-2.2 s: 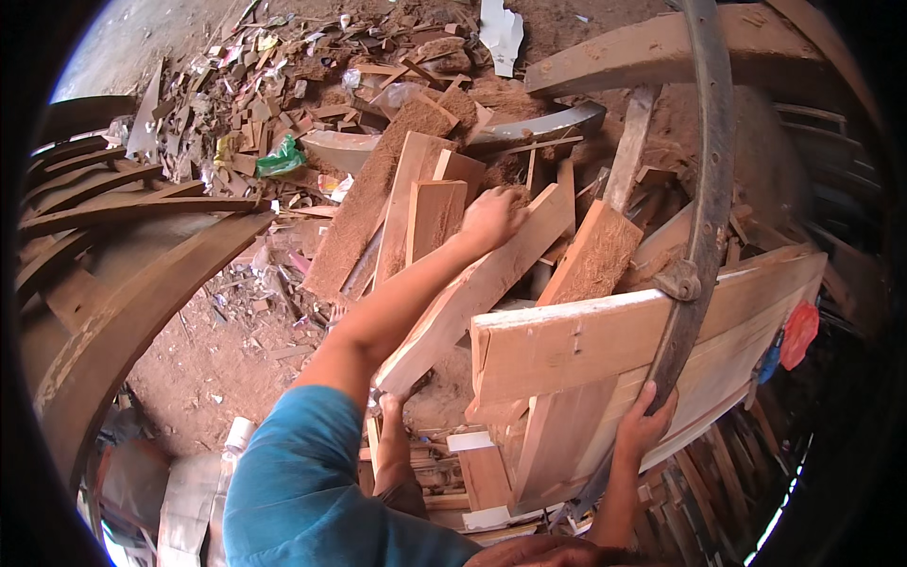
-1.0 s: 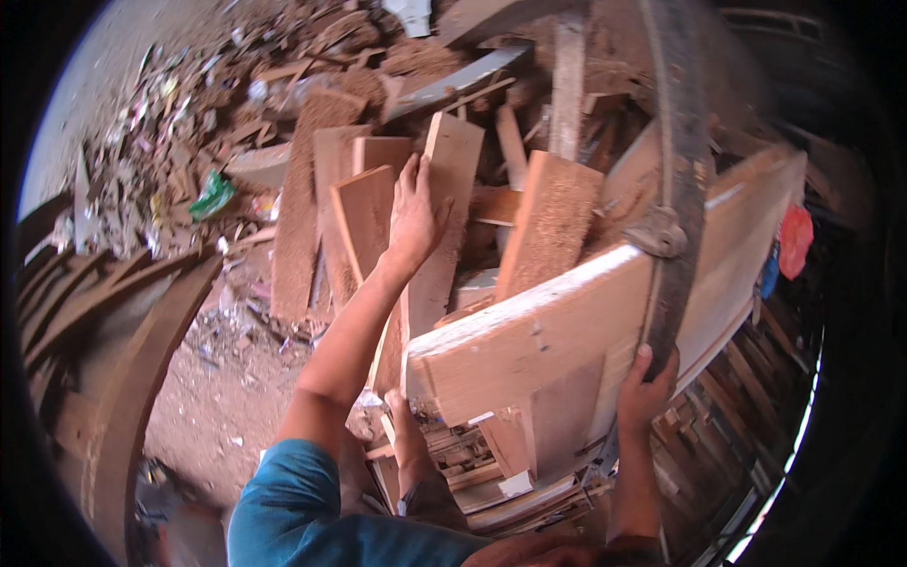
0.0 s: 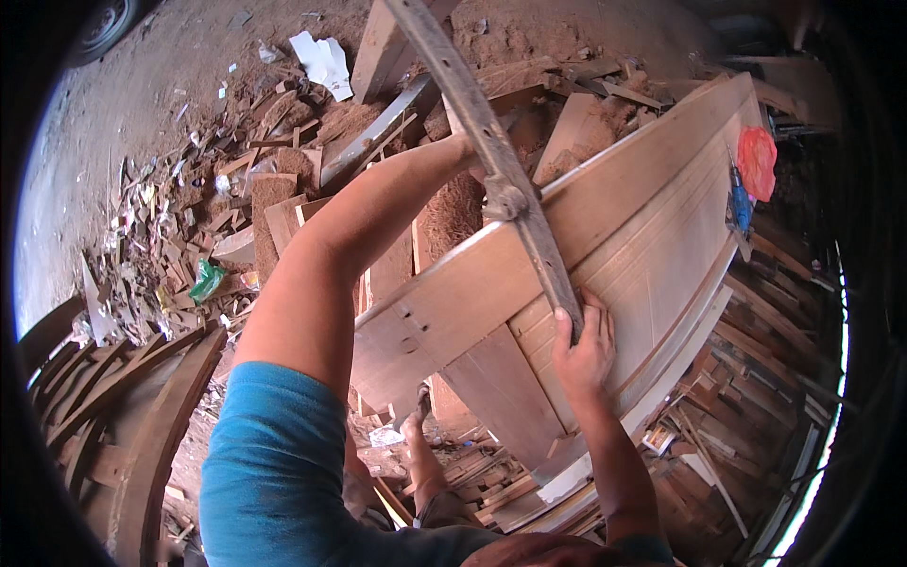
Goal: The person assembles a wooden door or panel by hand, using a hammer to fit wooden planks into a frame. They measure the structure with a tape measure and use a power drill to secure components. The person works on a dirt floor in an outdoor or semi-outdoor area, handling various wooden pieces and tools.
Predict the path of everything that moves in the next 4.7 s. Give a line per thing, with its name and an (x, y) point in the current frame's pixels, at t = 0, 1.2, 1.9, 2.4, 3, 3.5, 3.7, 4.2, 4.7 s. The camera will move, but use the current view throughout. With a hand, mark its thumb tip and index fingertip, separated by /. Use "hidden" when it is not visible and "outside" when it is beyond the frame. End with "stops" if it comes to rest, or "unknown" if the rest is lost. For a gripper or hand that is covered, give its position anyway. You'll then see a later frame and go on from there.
long metal bar clamp: (561, 301) (556, 297) (547, 289) (557, 323) (583, 387) (594, 413) (594, 415) (603, 421) (605, 425)
small wooden block: hidden hidden hidden (550, 442) (559, 435) (565, 429) (557, 453) (557, 438) (556, 421)
left hand: (509, 172)/(503, 166) (425, 238)/(420, 233) (440, 195)/(428, 194) (425, 187)/(410, 175) (568, 383)/(605, 363) (589, 433)/(610, 420) stops
right hand: (563, 313)/(582, 305) (552, 290)/(562, 287) (541, 282)/(552, 277) (556, 320)/(561, 311) (590, 391)/(595, 383) (539, 450)/(555, 435) (539, 469)/(561, 450) (563, 445)/(556, 426) (569, 413)/(570, 400)

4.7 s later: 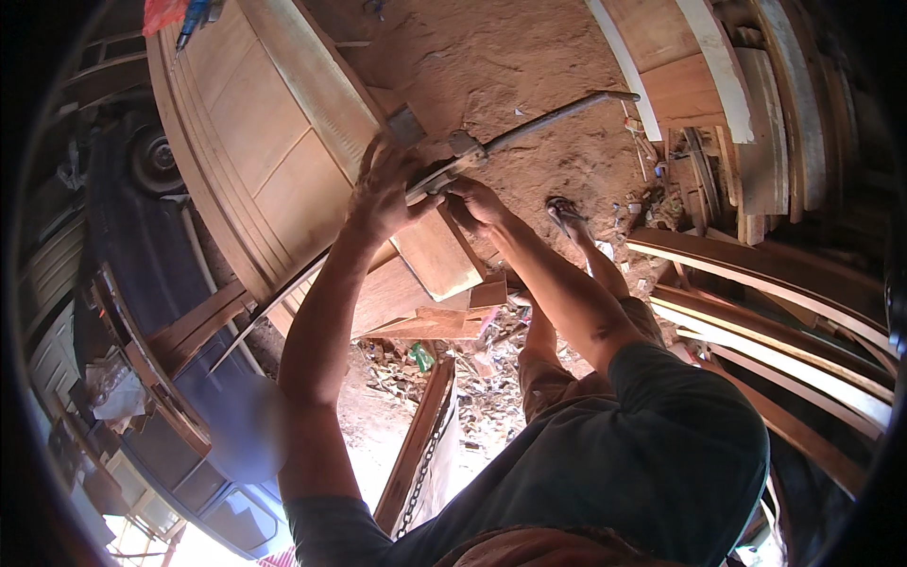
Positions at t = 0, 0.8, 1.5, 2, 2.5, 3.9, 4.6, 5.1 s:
long metal bar clamp: (383, 210) (360, 226) (356, 226) (345, 238) (348, 238) (362, 232) (388, 223) (396, 219)
left hand: (439, 195)/(427, 163) (438, 192)/(421, 166) (449, 195)/(424, 165) (445, 192)/(419, 164) (446, 192)/(422, 166) (420, 290)/(438, 269) (418, 307)/(458, 279) (480, 291)/(479, 258)
right hand: (442, 183)/(431, 176) (535, 158)/(542, 152) (624, 76)/(618, 95) (591, 66)/(610, 99) (587, 116)/(579, 87) (575, 72)/(605, 104) (595, 85)/(618, 103) (588, 71)/(608, 89)

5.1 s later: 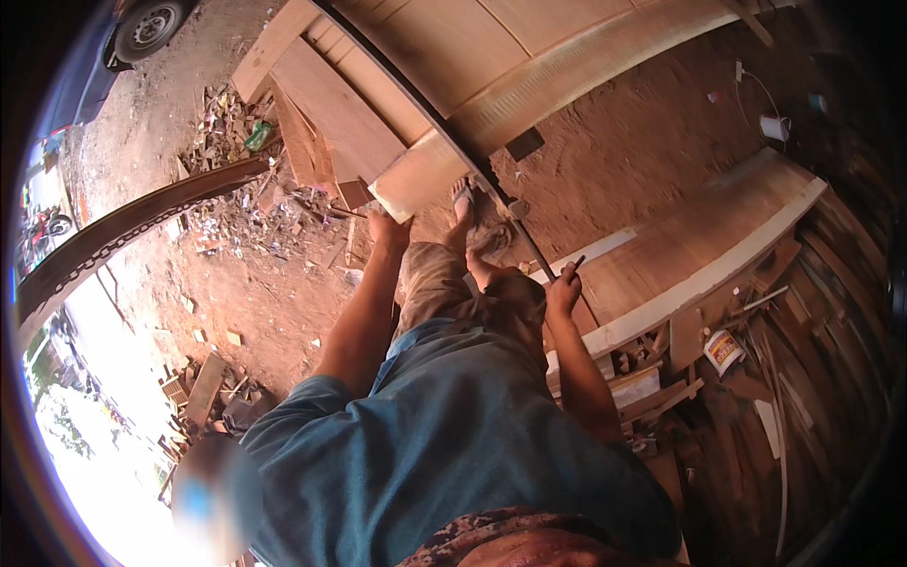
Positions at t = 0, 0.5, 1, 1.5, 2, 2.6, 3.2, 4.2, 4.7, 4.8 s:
long metal bar clamp: (422, 106) (441, 118) (458, 122) (464, 119) (464, 117) (467, 116) (465, 115) (473, 112) (452, 124) (446, 122)
left hand: (373, 200)/(399, 189) (461, 171)/(484, 157) (466, 163)/(487, 149) (470, 158)/(489, 142) (474, 155)/(487, 140) (479, 153)/(497, 138) (479, 155)/(493, 139) (477, 152)/(490, 139) (469, 171)/(485, 161) (472, 195)/(487, 188)
right hand: (573, 263)/(560, 274) (555, 286)/(559, 279) (560, 294)/(547, 284) (548, 295)/(547, 283) (549, 295)/(549, 280) (550, 286)/(564, 259) (557, 277)/(568, 265) (545, 258)/(562, 259) (560, 292)/(567, 275) (550, 292)/(565, 273)

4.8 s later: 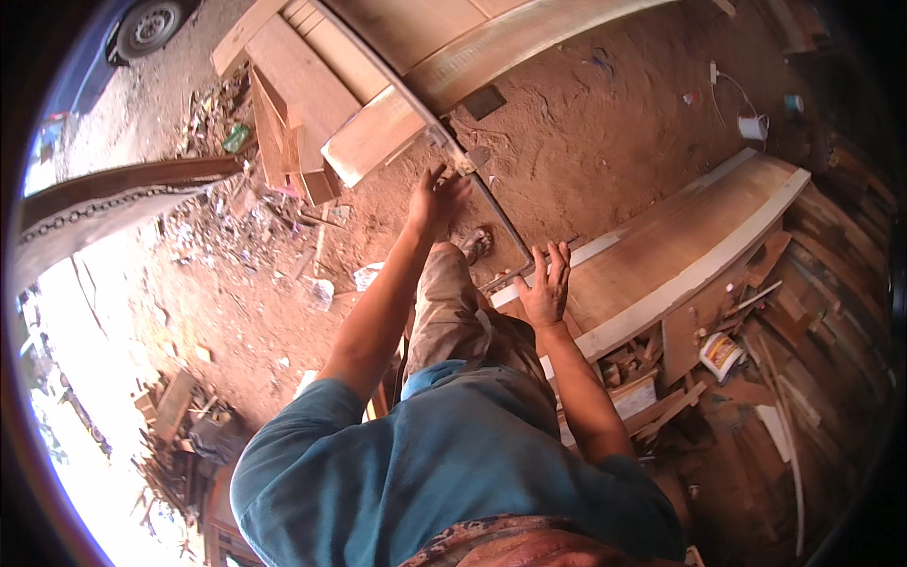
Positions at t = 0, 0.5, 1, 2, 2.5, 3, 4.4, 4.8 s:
long metal bar clamp: (401, 88) (403, 73) (393, 66) (405, 66) (398, 65) (388, 71) (383, 55) (371, 54)
left hand: (431, 170)/(448, 165) (549, 272)/(551, 244) (514, 287)/(505, 287) (520, 289)/(506, 300) (564, 281)/(558, 273) (527, 272)/(520, 264) (554, 222)/(555, 209) (361, 156)/(324, 148)
right hand: (522, 274)/(538, 248) (537, 242)/(510, 244) (539, 216)/(511, 218) (536, 195)/(536, 204) (522, 238)/(489, 238) (552, 274)/(513, 265) (535, 278)/(493, 289) (583, 244)/(554, 260)

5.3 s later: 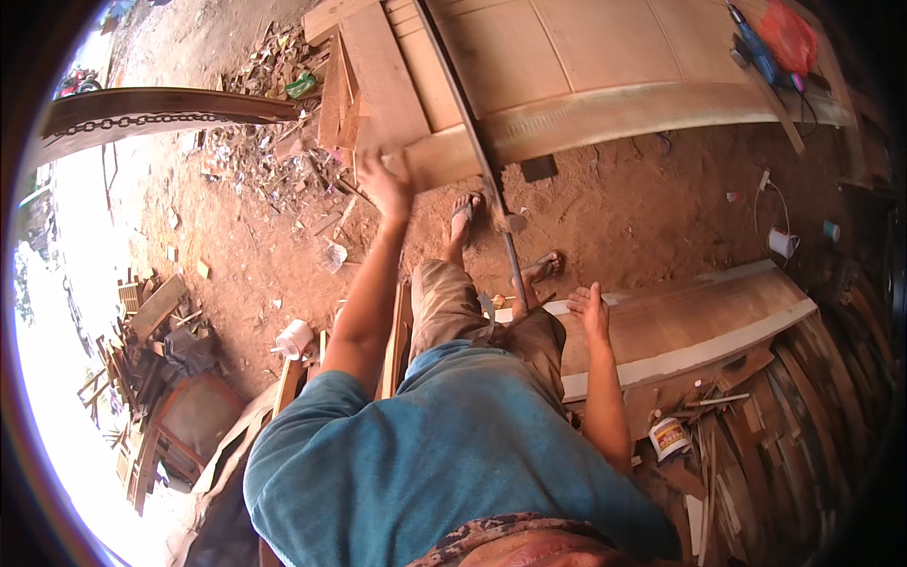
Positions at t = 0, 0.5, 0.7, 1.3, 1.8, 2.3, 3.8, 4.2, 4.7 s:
wooden-handled hammer: (769, 98) (769, 98) (769, 98) (766, 94) (734, 107) (785, 224) (733, 168) (711, 303) (687, 201)
left hand: (413, 150)/(391, 144) (378, 135)/(383, 131) (376, 149)/(348, 146) (654, 106)/(645, 86) (693, 33)/(694, 21) (720, 61)/(729, 49) (722, 57)/(728, 48) (669, 52)/(676, 38) (666, 51)/(672, 38)
right hand: (598, 284)/(577, 292) (659, 350)/(647, 355) (665, 330)/(655, 333) (757, 95)/(770, 92) (724, 96)/(729, 87) (786, 216)/(782, 215) (735, 150)/(729, 151) (714, 272)/(706, 268) (687, 180)/(682, 181)

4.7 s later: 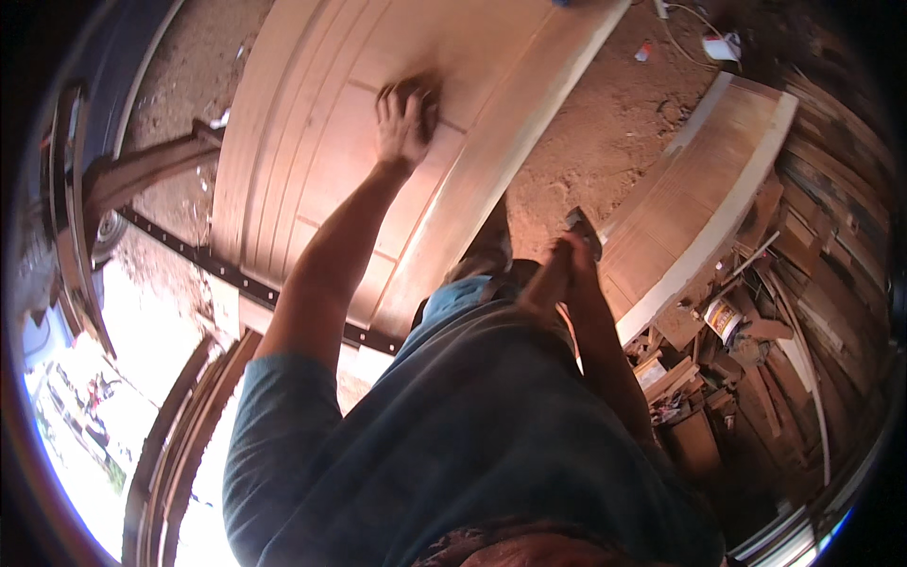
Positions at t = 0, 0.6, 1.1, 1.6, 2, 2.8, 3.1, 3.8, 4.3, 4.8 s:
wooden-handled hammer: (561, 262) (689, 224) (686, 66) (734, 55) (788, 88) outside (766, 73) outside outside outside
left hand: (434, 106)/(426, 85) (488, 47)/(490, 25) (519, 28)/(523, 12) outside unknown
right hand: (553, 231)/(548, 241) (692, 207)/(684, 207) (677, 55)/(670, 60) (731, 44)/(724, 47) (793, 79)/(785, 73) outside (764, 61)/(757, 60) outside outside outside

